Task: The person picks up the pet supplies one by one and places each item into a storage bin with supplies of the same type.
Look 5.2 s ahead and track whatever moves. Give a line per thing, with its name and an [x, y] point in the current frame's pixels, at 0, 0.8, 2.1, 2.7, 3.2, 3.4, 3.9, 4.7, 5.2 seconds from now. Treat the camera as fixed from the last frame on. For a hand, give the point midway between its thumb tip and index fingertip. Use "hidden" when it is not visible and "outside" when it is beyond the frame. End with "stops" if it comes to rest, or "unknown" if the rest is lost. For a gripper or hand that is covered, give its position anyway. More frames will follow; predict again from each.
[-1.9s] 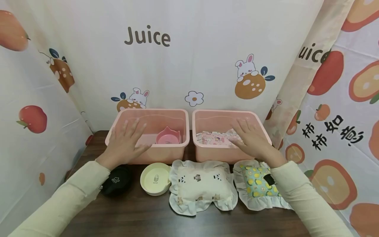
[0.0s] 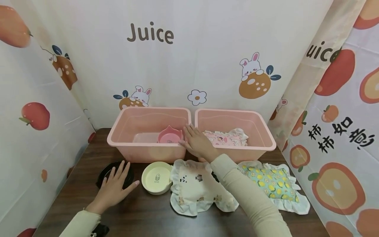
black pet bowl: [115, 176] [115, 177] [116, 177] [115, 176] [114, 181] [113, 181] [103, 170] [115, 131] [132, 116]
left hand: [133, 173] [130, 181] [128, 184] [126, 184] [120, 187] [116, 188] [105, 176] [114, 138] [131, 123]

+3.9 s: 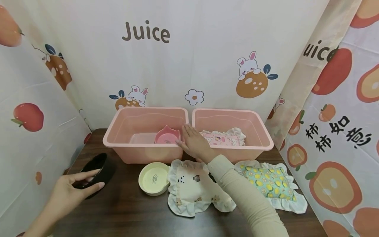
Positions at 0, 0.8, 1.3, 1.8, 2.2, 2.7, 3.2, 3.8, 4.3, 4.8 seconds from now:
black pet bowl: [96, 173] [108, 132] [125, 117] [137, 115] [141, 124] [141, 131] [143, 136] stops
left hand: [100, 178] [109, 139] [127, 124] [135, 121] [140, 130] [141, 136] [141, 141] stops

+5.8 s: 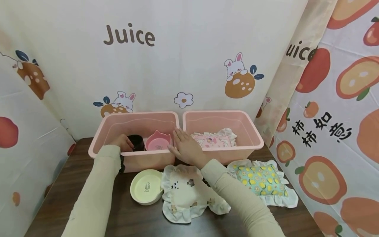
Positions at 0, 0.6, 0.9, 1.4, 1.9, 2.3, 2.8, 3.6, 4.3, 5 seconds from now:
left hand: [131, 151] [134, 146] [134, 146] [134, 142] [133, 137] [135, 144] [141, 163] [155, 195] [160, 201] [158, 200]

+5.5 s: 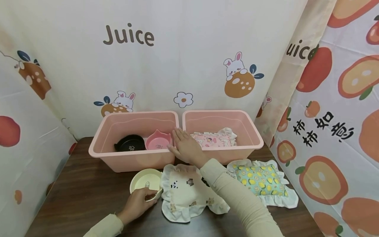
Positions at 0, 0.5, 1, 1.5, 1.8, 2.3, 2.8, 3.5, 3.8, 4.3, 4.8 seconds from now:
cream pet bowl: [146, 186] [145, 188] [142, 193] [140, 196] [137, 196] [132, 189] [124, 170] [118, 138] [122, 130] [134, 123] [145, 124]
left hand: [158, 200] [153, 204] [148, 207] [140, 207] [136, 208] [129, 202] [117, 184] [116, 153] [121, 142] [133, 130] [144, 129]

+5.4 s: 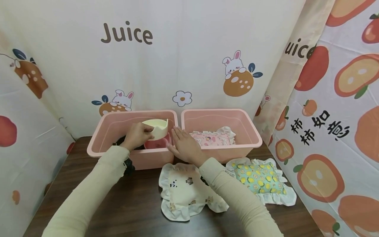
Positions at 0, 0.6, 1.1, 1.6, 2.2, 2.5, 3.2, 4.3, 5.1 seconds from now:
cream pet bowl: [155, 129] [157, 134] [158, 136] [160, 139] [160, 138] [160, 138] [158, 139] stops
left hand: [154, 133] [155, 139] [158, 140] [158, 143] [160, 145] [159, 146] [159, 148] [156, 148] [157, 142]

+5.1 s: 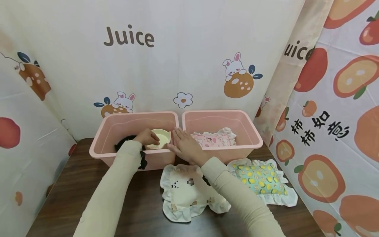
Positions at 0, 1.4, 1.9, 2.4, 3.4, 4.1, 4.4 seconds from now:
white ruffled animal-print pillow: [194, 191] [194, 191] [194, 189] [195, 188] [201, 203] [235, 185] [242, 164]
left hand: [158, 143] [193, 136] unknown
right hand: [170, 138] [204, 177] [198, 191] [198, 191] [205, 201] [241, 184] [251, 163]

